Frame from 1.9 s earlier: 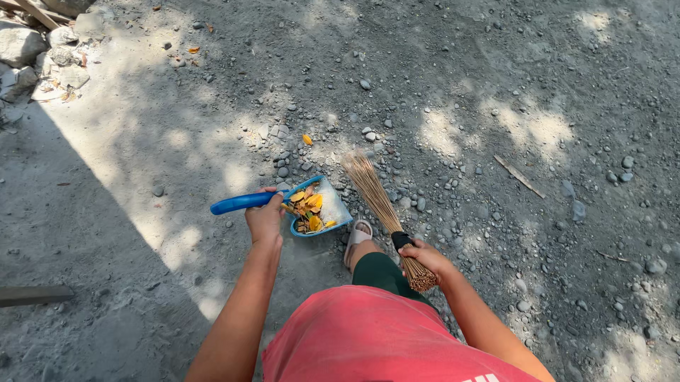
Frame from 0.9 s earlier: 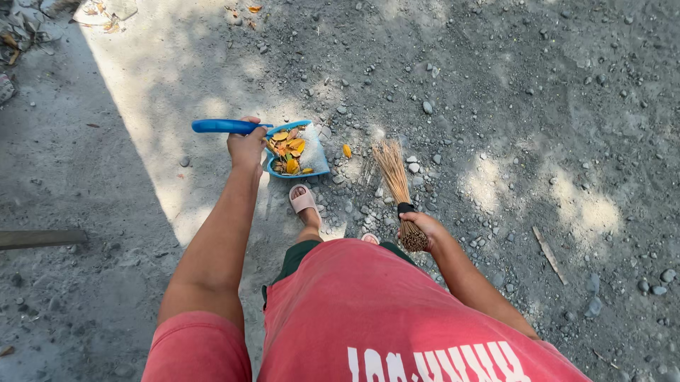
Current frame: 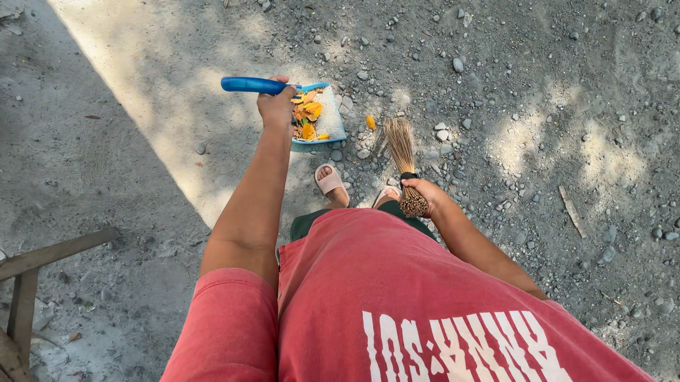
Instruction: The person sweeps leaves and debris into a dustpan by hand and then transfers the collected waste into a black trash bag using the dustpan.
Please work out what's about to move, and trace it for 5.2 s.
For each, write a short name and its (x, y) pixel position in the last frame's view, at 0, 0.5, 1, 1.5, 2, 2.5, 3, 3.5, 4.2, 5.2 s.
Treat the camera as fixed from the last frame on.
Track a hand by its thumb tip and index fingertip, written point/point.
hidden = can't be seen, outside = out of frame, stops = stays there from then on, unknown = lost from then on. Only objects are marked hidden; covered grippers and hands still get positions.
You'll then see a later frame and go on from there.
blue long-handled dustpan: (313, 114) (318, 112) (316, 109) (305, 107) (296, 114) (295, 118) (307, 119) (299, 117) (278, 119) (270, 111)
stick broom with black binding: (406, 166) (411, 163) (408, 164) (368, 167) (376, 163) (390, 155) (387, 151) (391, 149) (395, 145) (376, 146)
pile of yellow and brown leaves: (307, 115) (310, 113) (308, 109) (300, 107) (290, 115) (290, 120) (301, 121) (293, 120) (273, 120) (264, 111)
left hand: (295, 88)/(286, 79) (297, 88)/(289, 80) (295, 80)/(289, 71) (288, 72)/(280, 63) (270, 74)/(262, 66) (264, 85)/(257, 83) (268, 90)/(261, 89) (262, 89)/(255, 87) (251, 86)/(243, 83) (222, 88)/(213, 84)
right hand: (404, 181)/(402, 186) (410, 178)/(407, 187) (405, 180)/(399, 187) (395, 194)/(393, 187) (404, 199)/(403, 183) (407, 189)/(409, 175) (402, 182)/(404, 172) (406, 179)/(407, 173) (401, 170)/(406, 167) (399, 176)/(400, 162)

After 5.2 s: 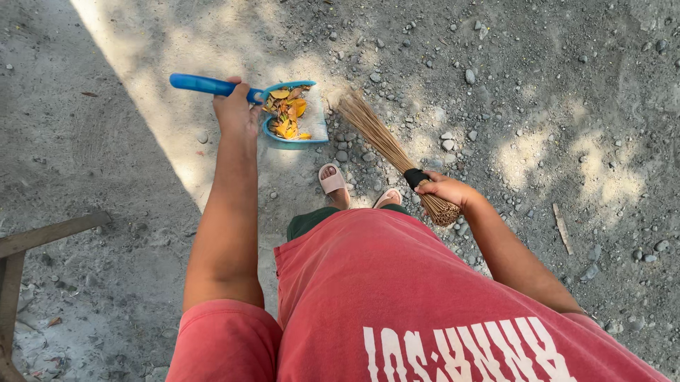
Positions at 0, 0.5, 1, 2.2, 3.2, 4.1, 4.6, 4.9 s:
blue long-handled dustpan: (292, 112) (264, 144) (262, 143) (251, 123) (248, 122) outside outside outside
stick broom with black binding: (396, 157) (352, 175) (370, 147) (368, 124) (358, 99) outside outside outside
pile of yellow and brown leaves: (286, 112) (258, 147) (257, 146) (246, 126) (242, 125) outside outside outside
left hand: (246, 85)/(237, 80) (223, 132)/(215, 133) (208, 136)/(200, 135) (196, 100)/(188, 99) (209, 100)/(200, 96) outside outside outside
right hand: (419, 189)/(418, 174) (373, 196)/(373, 192) (391, 178)/(391, 162) (380, 156)/(382, 147) (383, 128)/(383, 117) outside outside outside

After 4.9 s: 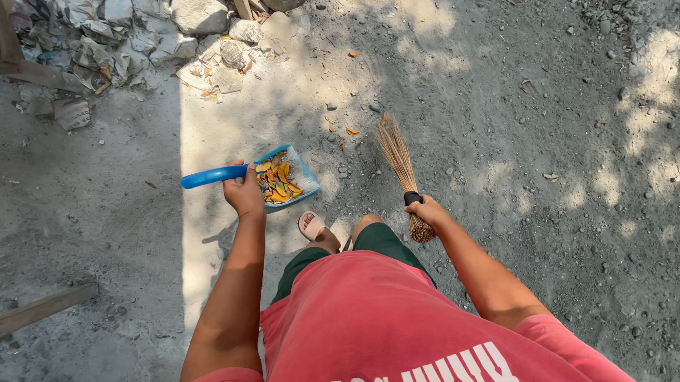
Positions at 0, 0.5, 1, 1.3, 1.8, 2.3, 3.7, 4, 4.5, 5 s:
blue long-handled dustpan: (284, 177) (286, 155) (288, 157) (286, 157) (272, 166) (257, 185) (196, 268) (201, 295) (209, 279) (204, 221)
stick broom with black binding: (405, 177) (414, 142) (386, 173) (366, 172) (378, 179) (345, 191) (268, 174) (268, 199) (276, 217) (332, 161)
pile of yellow and brown leaves: (276, 179) (281, 158) (283, 162) (281, 161) (268, 170) (255, 188) (195, 272) (199, 298) (207, 283) (202, 222)
small orange leaf: (352, 132) (352, 132) (329, 141) (315, 147) (315, 170) hidden hidden hidden hidden hidden
left hand: (250, 165)/(240, 162) (266, 160)/(255, 156) (265, 157)/(255, 156) (266, 158)/(256, 156) (250, 178)/(240, 176) (248, 185)/(239, 184) (179, 347)/(172, 351) (183, 365)/(178, 370) (179, 341)/(173, 344) (175, 271)/(171, 271)
right hand: (407, 209)/(415, 201) (417, 171)/(423, 166) (421, 204)/(417, 183) (388, 201)/(387, 187) (406, 206)/(403, 192) (388, 214)/(380, 195) (303, 193)/(300, 175) (300, 214)/(297, 198) (322, 219)/(312, 202) (354, 185)/(357, 172)

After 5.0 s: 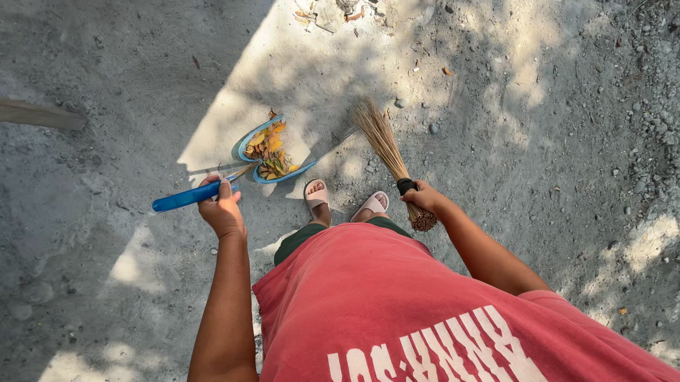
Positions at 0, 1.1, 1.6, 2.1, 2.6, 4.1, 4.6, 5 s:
blue long-handled dustpan: (272, 152) (233, 153) (281, 128) (374, 91) (402, 59) (409, 28) (375, 36) (308, 46)
stick broom with black binding: (394, 164) (319, 135) (375, 163) (454, 159) (454, 126) (454, 69) (452, 88) (427, 64)
pile of yellow and brown leaves: (270, 152) (232, 152) (278, 128) (369, 90) (400, 60) (407, 27) (372, 35) (306, 46)
left hand: (223, 181)/(218, 178) (194, 168)/(191, 167) (231, 138)/(225, 134) (319, 82)/(311, 76) (371, 45)/(362, 40) (380, 24)/(371, 22) (319, 51)/(310, 48) (261, 51)/(255, 49)
right hand: (402, 198)/(408, 187) (335, 168)/(339, 150) (395, 207)/(401, 184) (448, 184)/(448, 185) (480, 166)/(473, 156) (482, 103)/(474, 93) (457, 110)/(454, 112) (439, 104)/(445, 93)

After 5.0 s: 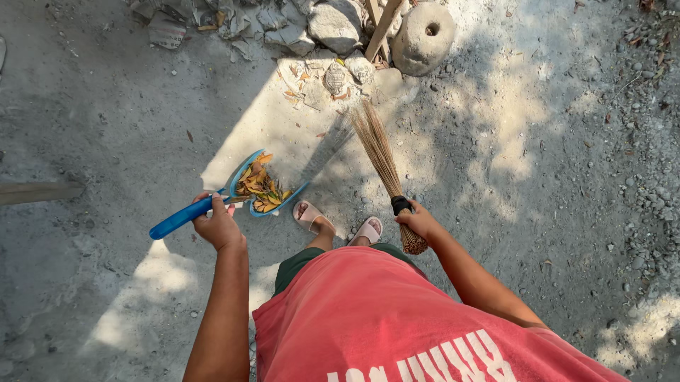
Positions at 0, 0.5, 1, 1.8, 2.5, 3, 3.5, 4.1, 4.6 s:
blue long-handled dustpan: (262, 185) (245, 157) (245, 136) (249, 119) (254, 125) (251, 136) (249, 145) stops
stick broom with black binding: (389, 178) (366, 110) (331, 119) (335, 119) (384, 128) (354, 153) (375, 131) (358, 139) (356, 145)
pile of yellow and brown leaves: (260, 185) (242, 157) (244, 136) (247, 120) (253, 125) (249, 136) (247, 145) stops
gray crumpled scrap: hidden hidden hidden (304, 82) (304, 82) (304, 82) (304, 82) (304, 82) (277, 107)
left hand: (214, 197)/(210, 193) (201, 164)/(195, 161) (219, 144)/(214, 143) (218, 129)/(213, 128) (223, 130)/(218, 130) (218, 147)/(212, 146) (221, 149)/(215, 149) stops
right hand: (398, 220)/(408, 203) (382, 154)/(392, 130) (351, 139)/(351, 132) (365, 145)/(362, 132) (406, 169)/(412, 150) (385, 182)/(387, 167) (398, 168)/(402, 149) (379, 172)/(380, 156) (390, 178)/(387, 154)

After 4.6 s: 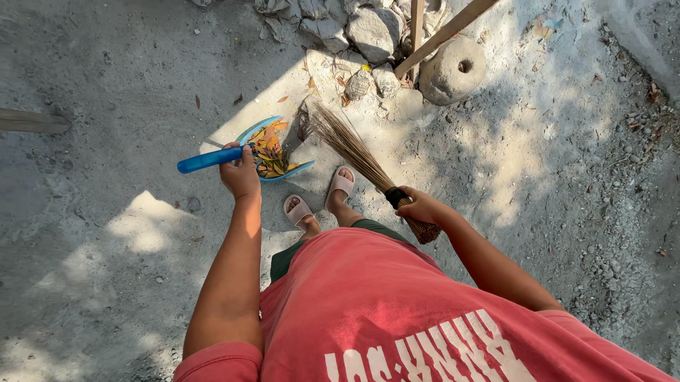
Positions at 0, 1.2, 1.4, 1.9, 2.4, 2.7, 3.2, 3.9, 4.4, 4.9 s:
blue long-handled dustpan: (271, 151) (269, 150) (269, 150) (270, 152) (272, 155) (269, 156) (268, 161) (235, 171) (244, 141) (243, 110)
stick broom with black binding: (373, 173) (383, 164) (392, 155) (380, 178) (349, 179) (389, 179) (341, 195) (341, 186) (350, 132) (316, 9)
pile of yellow and brown leaves: (269, 152) (267, 152) (267, 151) (268, 154) (270, 156) (267, 158) (266, 162) (230, 172) (240, 142) (238, 115)
gray crumpled scrap: (307, 117) (307, 122) (307, 122) (292, 137) (294, 145) (291, 151) (286, 152) (254, 160) (258, 129) (256, 100)
left hand: (246, 147)/(240, 145) (247, 155)/(240, 152) (247, 154)/(241, 152) (249, 155)/(242, 153) (248, 159)/(241, 156) (250, 159)/(242, 156) (242, 168)/(235, 164) (199, 182)/(195, 181) (209, 170)/(206, 168) (217, 138)/(211, 139)
right hand: (399, 215)/(399, 189) (401, 194)/(405, 176) (412, 195)/(416, 175) (408, 212)/(409, 189) (370, 209)/(370, 189) (414, 216)/(415, 192) (361, 227)/(362, 205) (358, 213)/(359, 200) (360, 153)/(363, 145) (343, 43)/(340, 32)

